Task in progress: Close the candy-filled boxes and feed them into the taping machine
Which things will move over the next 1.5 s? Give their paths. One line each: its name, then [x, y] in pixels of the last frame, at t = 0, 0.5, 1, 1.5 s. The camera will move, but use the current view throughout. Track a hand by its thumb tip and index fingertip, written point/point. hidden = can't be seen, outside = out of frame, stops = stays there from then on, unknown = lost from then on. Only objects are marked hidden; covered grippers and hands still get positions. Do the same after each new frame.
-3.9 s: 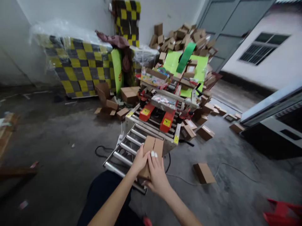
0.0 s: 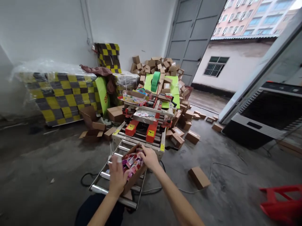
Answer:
left hand: [127, 169]/[119, 158] [125, 161]/[128, 153] [132, 167]/[125, 159] [129, 168]/[130, 168]
right hand: [139, 153]/[140, 146] [133, 149]/[134, 149] [137, 159]/[144, 151] [135, 157]/[139, 147]

